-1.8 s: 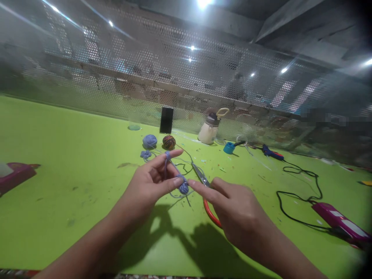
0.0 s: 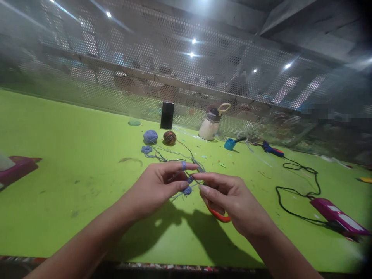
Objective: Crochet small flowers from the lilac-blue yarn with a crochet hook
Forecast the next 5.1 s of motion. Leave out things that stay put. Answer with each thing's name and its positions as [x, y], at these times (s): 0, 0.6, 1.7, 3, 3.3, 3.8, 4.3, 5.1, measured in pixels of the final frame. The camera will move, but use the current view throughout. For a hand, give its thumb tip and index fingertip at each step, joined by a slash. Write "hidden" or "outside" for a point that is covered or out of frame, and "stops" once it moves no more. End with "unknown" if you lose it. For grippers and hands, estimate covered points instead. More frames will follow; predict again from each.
lilac-blue crochet piece with working yarn: [188, 187] [193, 185] [191, 194] [192, 188] [192, 184] [190, 191] [192, 196] [195, 194]
left hand: [193, 184]/[201, 168] [194, 179]/[196, 162] [196, 187]/[192, 180] [185, 184]/[204, 170] [191, 179]/[188, 151] [192, 183]/[193, 162] [195, 192]/[199, 169] [197, 193]/[194, 160]
right hand: [198, 189]/[190, 180] [197, 187]/[193, 177] [219, 194]/[204, 187] [196, 185]/[190, 180] [199, 182]/[196, 170] [204, 188]/[195, 179] [206, 194]/[196, 184] [202, 189]/[193, 179]

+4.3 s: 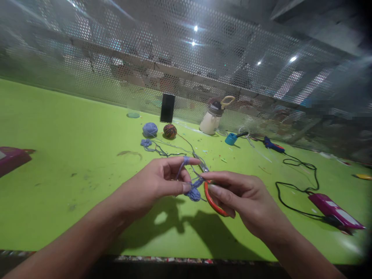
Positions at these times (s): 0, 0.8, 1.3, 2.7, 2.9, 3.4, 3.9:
lilac-blue crochet piece with working yarn: [195, 191] [197, 189] [195, 189] [192, 182] [194, 182] [192, 192] [211, 213]
thin metal crochet hook: [205, 181] [204, 178] [206, 182] [201, 180] [202, 183] [205, 191] [221, 203]
left hand: [198, 187]/[202, 164] [199, 188]/[196, 155] [200, 183]/[193, 154] [193, 175]/[178, 138] [195, 178]/[175, 134] [183, 163]/[177, 143] [178, 153]/[197, 148]
right hand: [209, 190]/[198, 179] [205, 185]/[195, 174] [212, 190]/[193, 177] [221, 194]/[195, 175] [217, 191]/[196, 173] [209, 202]/[201, 191] [226, 209]/[213, 198]

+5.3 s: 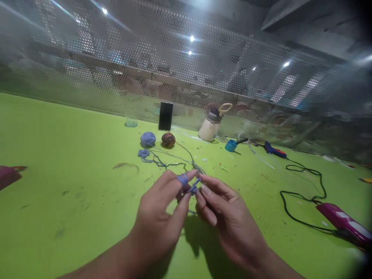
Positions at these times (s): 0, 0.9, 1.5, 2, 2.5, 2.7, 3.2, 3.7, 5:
lilac-blue crochet piece with working yarn: [193, 189] [193, 202] [190, 201] [191, 205] [191, 198] [189, 193] [192, 201] [188, 207] [191, 205]
thin metal crochet hook: [201, 181] [202, 187] [200, 193] [199, 201] [195, 193] [195, 193] [194, 194] [197, 204] [201, 198]
left hand: [188, 193]/[199, 171] [195, 200]/[175, 158] [193, 196]/[180, 158] [195, 198]/[183, 158] [194, 199]/[189, 157] [189, 205]/[192, 171] [195, 201]/[175, 151] [190, 200]/[186, 159] [198, 209]/[200, 196]
right hand: [200, 187]/[196, 177] [206, 197]/[199, 187] [212, 203]/[199, 193] [231, 209]/[197, 203] [224, 205]/[196, 194] [208, 205]/[188, 193] [207, 209]/[190, 195] [228, 216]/[194, 201] [204, 206]/[194, 188]

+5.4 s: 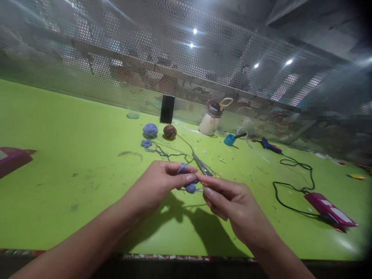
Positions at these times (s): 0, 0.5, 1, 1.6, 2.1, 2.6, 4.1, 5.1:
lilac-blue crochet piece with working yarn: [191, 185] [191, 196] [197, 192] [195, 197] [194, 199] [194, 198] [195, 183] [192, 194]
thin metal crochet hook: [201, 183] [201, 185] [204, 186] [209, 185] [211, 188] [209, 193] [206, 177] [204, 191]
left hand: [200, 178]/[200, 171] [200, 190]/[208, 169] [206, 183]/[206, 165] [203, 186]/[201, 167] [203, 190]/[200, 173] [206, 189]/[196, 186] [193, 179]/[194, 153] [196, 186]/[204, 168]
right hand: [203, 190]/[194, 176] [203, 192]/[194, 182] [206, 188]/[201, 177] [211, 195]/[205, 179] [224, 196]/[209, 190] [213, 200]/[205, 194] [203, 181]/[200, 169] [220, 196]/[198, 190]

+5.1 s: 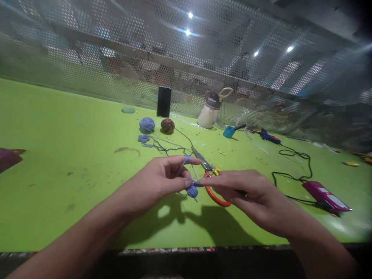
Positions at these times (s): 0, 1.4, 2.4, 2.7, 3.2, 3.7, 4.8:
lilac-blue crochet piece with working yarn: [192, 189] [196, 172] [195, 186] [192, 182] [195, 186] [192, 189] [192, 190]
thin metal crochet hook: [205, 185] [199, 174] [207, 182] [206, 182] [207, 180] [205, 184] [203, 186]
left hand: [196, 181]/[204, 161] [195, 169]/[192, 150] [198, 180]/[195, 167] [195, 177]/[194, 164] [199, 183]/[206, 154] [198, 186]/[202, 149] [199, 190]/[200, 153]
right hand: [221, 190]/[198, 185] [197, 182]/[193, 170] [212, 192]/[199, 178] [210, 192]/[198, 179] [211, 190]/[201, 177] [208, 192]/[196, 181] [205, 192]/[194, 180]

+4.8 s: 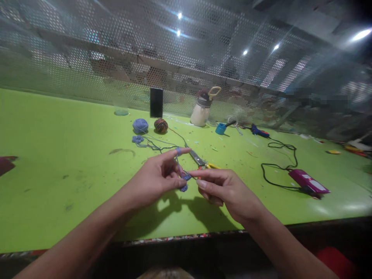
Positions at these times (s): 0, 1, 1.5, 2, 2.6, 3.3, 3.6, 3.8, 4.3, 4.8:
lilac-blue crochet piece with working yarn: [184, 183] [186, 182] [185, 187] [184, 186] [186, 184] [185, 178] [184, 180] [184, 180] [187, 172] [190, 182]
thin metal crochet hook: [195, 178] [195, 174] [198, 175] [196, 180] [193, 173] [193, 169] [193, 171] [193, 173] [194, 168] [197, 172]
left hand: [190, 182]/[191, 149] [192, 177]/[191, 143] [189, 184]/[192, 148] [191, 182]/[195, 159] [193, 182]/[197, 154] [190, 178]/[192, 152] [190, 173]/[191, 155] [190, 175]/[197, 158] [186, 170]/[180, 179] [192, 176]/[181, 142]
right hand: [196, 183]/[186, 174] [196, 178]/[190, 165] [213, 180]/[197, 176] [207, 184]/[195, 183] [195, 179]/[184, 165] [197, 175]/[185, 167] [197, 176]/[184, 168] [195, 177]/[184, 170] [194, 171]/[190, 160] [201, 181]/[194, 170]

